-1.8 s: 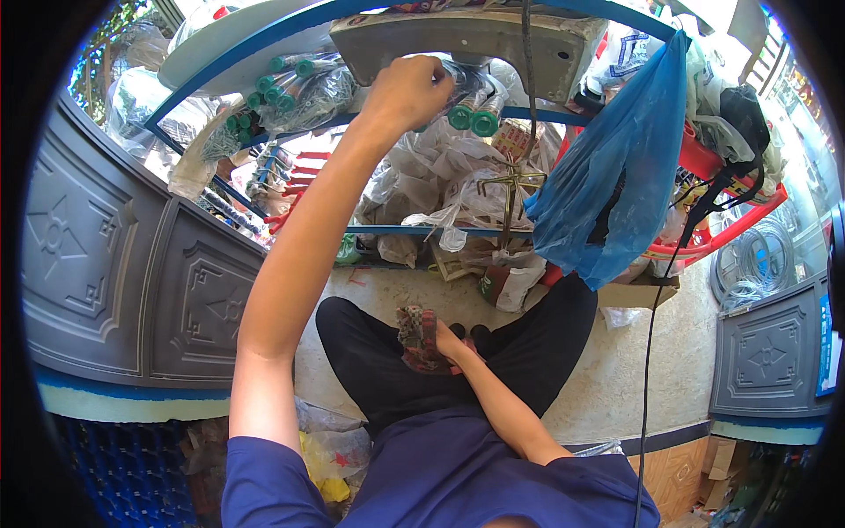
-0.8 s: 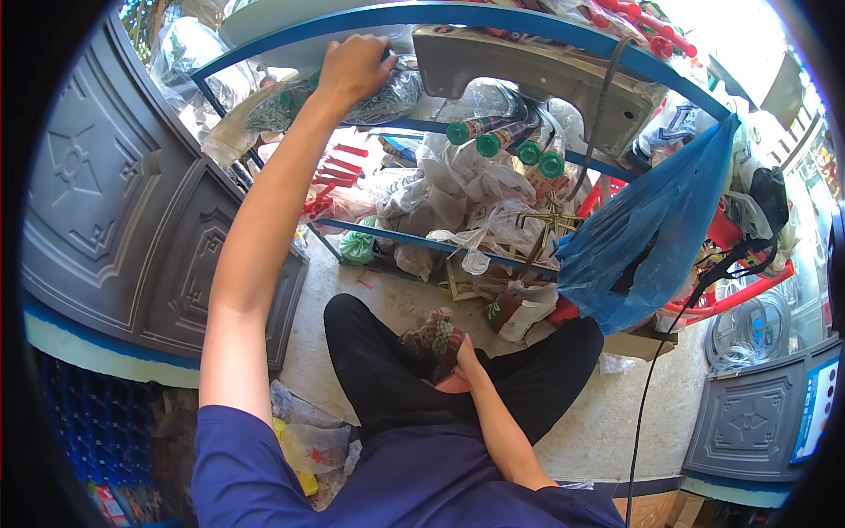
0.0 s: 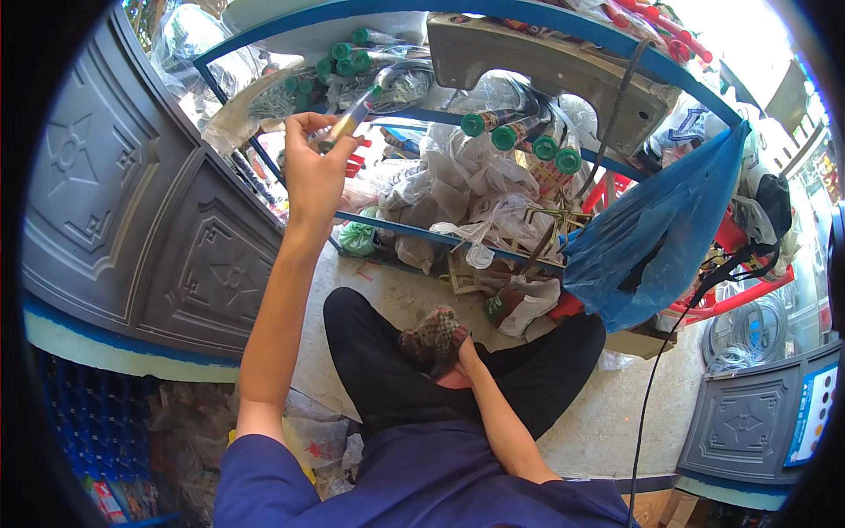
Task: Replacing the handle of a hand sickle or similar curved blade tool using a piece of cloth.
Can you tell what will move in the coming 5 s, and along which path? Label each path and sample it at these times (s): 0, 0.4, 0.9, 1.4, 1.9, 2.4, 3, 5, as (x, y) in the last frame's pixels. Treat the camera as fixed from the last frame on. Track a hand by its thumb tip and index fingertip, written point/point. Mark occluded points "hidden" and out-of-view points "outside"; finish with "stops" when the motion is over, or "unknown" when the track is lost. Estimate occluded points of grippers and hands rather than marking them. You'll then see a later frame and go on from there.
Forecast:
patterned knitted cloth: (433, 341) (431, 338) (442, 323) (460, 304) (484, 304) (493, 300) (526, 308) (424, 340)
sickle with blue and yellow labelled handle: (367, 98) (393, 97) (370, 193) (479, 289) (470, 308) (455, 307) (418, 336) (447, 288)
left hand: (352, 135)/(332, 121) (380, 116)/(399, 135) (377, 249)/(390, 251) (429, 347)/(422, 323) (345, 322)/(362, 282) (336, 285)/(337, 306) (303, 267)/(300, 294) (328, 291)/(332, 306)
right hand: (456, 329)/(450, 322) (449, 331)/(445, 321) (439, 336)/(437, 315) (463, 307)/(459, 301) (495, 301)/(494, 290) (505, 300)/(511, 281) (536, 303)/(543, 282) (417, 355)/(416, 336)

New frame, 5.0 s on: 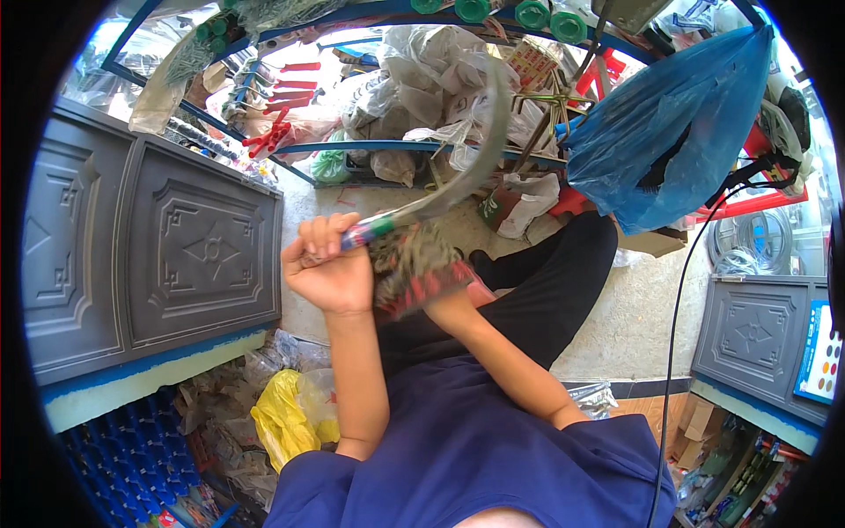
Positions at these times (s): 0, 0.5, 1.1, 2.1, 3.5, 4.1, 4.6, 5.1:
patterned knitted cloth: (416, 268) (499, 224) (510, 236) (522, 201) (461, 232) (449, 255) (445, 240) (462, 247)
sickle with blue and yellow labelled handle: (429, 206) (407, 249) (395, 294) (478, 235) (418, 208) (421, 211) (400, 183) (430, 193)
left hand: (290, 246)/(300, 261) (265, 268)/(276, 285) (265, 259)/(269, 282) (456, 293)/(450, 262) (460, 293)/(461, 287) (429, 273)/(432, 281) (402, 209)/(405, 218) (412, 174)/(423, 181)
right hand: (412, 287)/(406, 265) (486, 225)/(488, 207) (503, 250)/(506, 223) (534, 214)/(532, 183) (441, 263)/(443, 231) (440, 272)/(432, 249) (429, 261)/(417, 237) (452, 245)/(439, 228)

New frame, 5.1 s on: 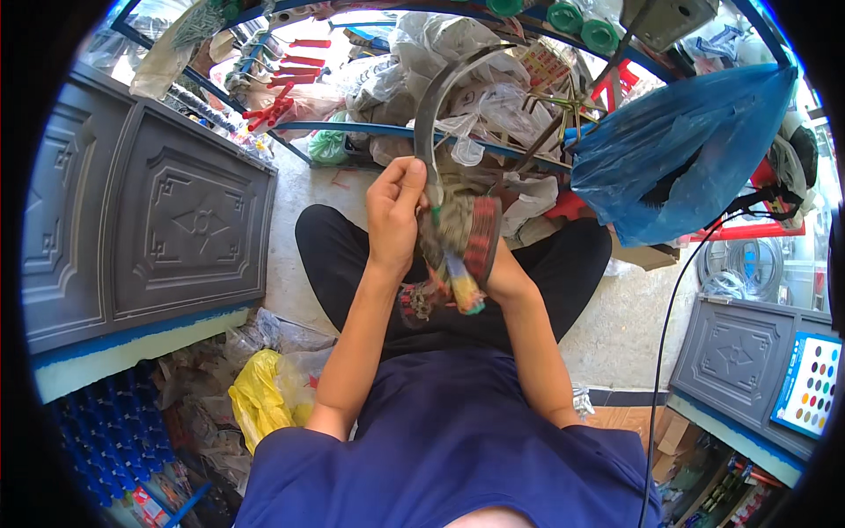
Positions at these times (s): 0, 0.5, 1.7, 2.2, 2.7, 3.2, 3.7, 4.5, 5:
patterned knitted cloth: (459, 243) (449, 261) (465, 256) (454, 265) (461, 262) (450, 254) (469, 232) (519, 193) (470, 242)
sickle with blue and yellow labelled handle: (433, 185) (335, 171) (408, 192) (404, 163) (447, 178) (418, 175) (425, 184) (425, 253) outside
left hand: (418, 163)/(428, 171) (316, 154)/(328, 159) (409, 168)/(425, 178) (416, 154)/(427, 170) (456, 193)/(475, 164) (421, 183)/(448, 167) (405, 205)/(421, 197) (372, 290)/(377, 265) (356, 29)/outside
right hand: (450, 240)/(438, 221) (430, 292)/(425, 256) (440, 268)/(444, 239) (434, 275)/(433, 256) (452, 254)/(444, 249) (434, 263)/(435, 241) (456, 249)/(458, 230) (526, 182)/(534, 167) (499, 232)/(486, 221)

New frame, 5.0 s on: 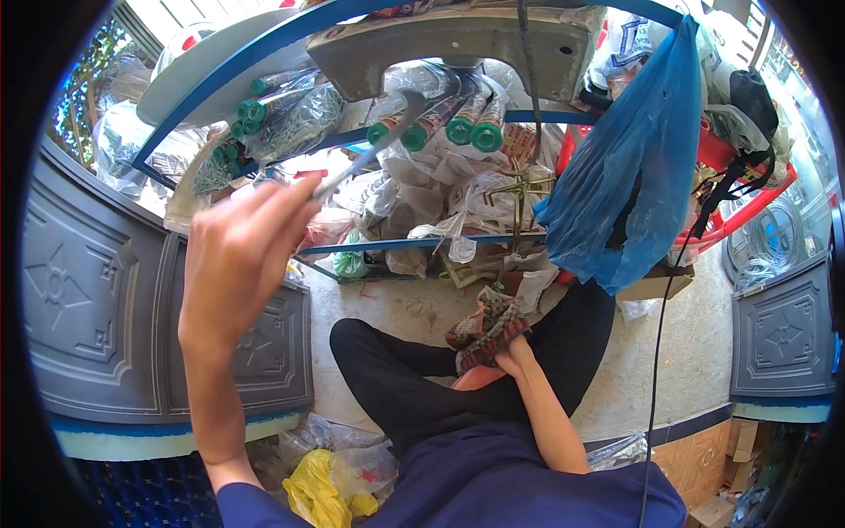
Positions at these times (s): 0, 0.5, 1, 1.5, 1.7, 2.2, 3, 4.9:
patterned knitted cloth: (486, 329) (479, 326) (507, 314) (492, 296) (444, 311) (498, 329) (497, 331) (467, 325)
sickle with blue and yellow labelled handle: (341, 178) (449, 78) (406, 98) (406, 98) (406, 98) (406, 98) (406, 98) hidden
sickle with green-capped handle: hidden hidden hidden hidden hidden (252, 98) (255, 88) (395, 357)
left hand: (314, 214)/(321, 179) (434, 101)/(421, 89) (502, 297)/(482, 278) (480, 303)/(472, 303) (497, 352)/(490, 334) (246, 94)/(239, 98) (240, 87)/(231, 95) (307, 371)/(342, 393)
right hand: (509, 314)/(497, 307) (486, 327)/(493, 307) (508, 302)/(487, 290) (468, 316)/(464, 297) (446, 321)/(451, 287) (484, 347)/(484, 309) (490, 344)/(491, 320) (449, 354)/(454, 315)

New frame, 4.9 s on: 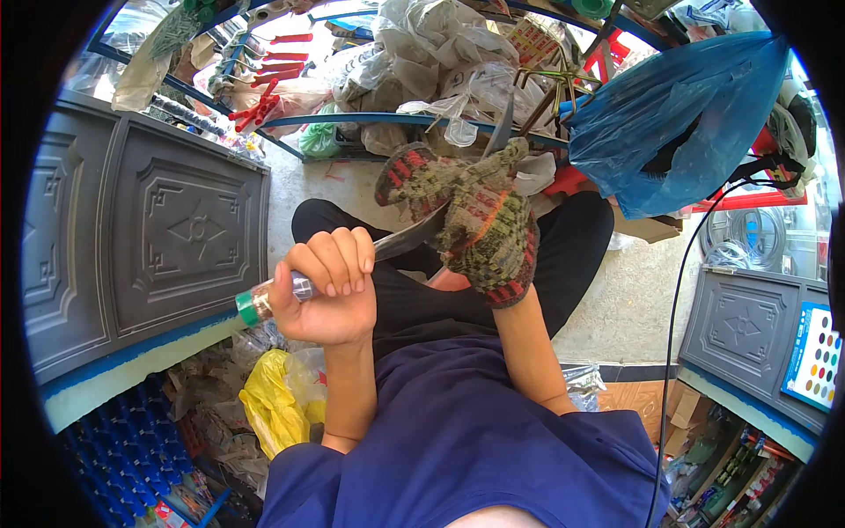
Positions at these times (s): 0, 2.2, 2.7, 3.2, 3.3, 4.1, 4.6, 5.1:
patterned knitted cloth: (473, 214) hidden hidden hidden (459, 261) (495, 213) (460, 219) (452, 227)
sickle with green-capped handle: (396, 244) (371, 203) (465, 204) (460, 186) (459, 184) (466, 176) (442, 178) (449, 175)
left hand: (273, 266)/(320, 295) (504, 81)/(496, 46) (580, 125)/(567, 90) (499, 123)/(491, 99) (427, 148)/(418, 150) (417, 279)/(403, 293) (387, 267)/(367, 277) (395, 273)/(375, 278)

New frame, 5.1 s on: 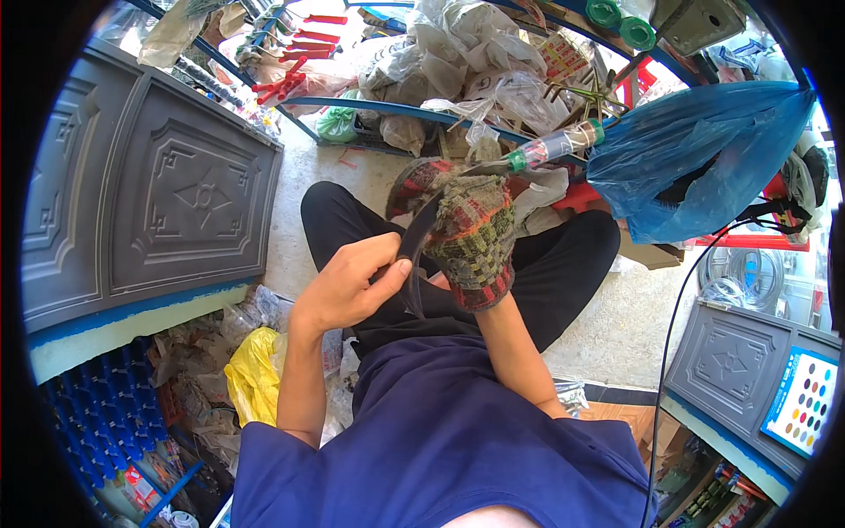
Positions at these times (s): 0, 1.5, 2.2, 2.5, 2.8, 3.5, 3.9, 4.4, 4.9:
patterned knitted cloth: (465, 227) (414, 281) (434, 283) (448, 284) (458, 285) (492, 303) (525, 258) (531, 238) (516, 248)
sickle with green-capped handle: (469, 176) (384, 213) (380, 186) (366, 175) (331, 195) (354, 233) (411, 255) (406, 236) (419, 200)
left hand: (406, 264)/(385, 267) (439, 203)/(439, 152) (434, 156)/(416, 160) (419, 137)/(401, 146) (373, 108)/(363, 116) (340, 106)/(357, 110) (365, 172)/(375, 182) (327, 173)/(345, 185) (324, 162)/(352, 166)
right hand: (433, 228)/(443, 191) (396, 269)/(374, 247) (422, 286)/(400, 262) (442, 289)/(416, 267) (448, 295)/(425, 268) (481, 303)/(461, 274) (493, 259)/(487, 227) (539, 244)/(542, 216) (485, 262)/(504, 234)

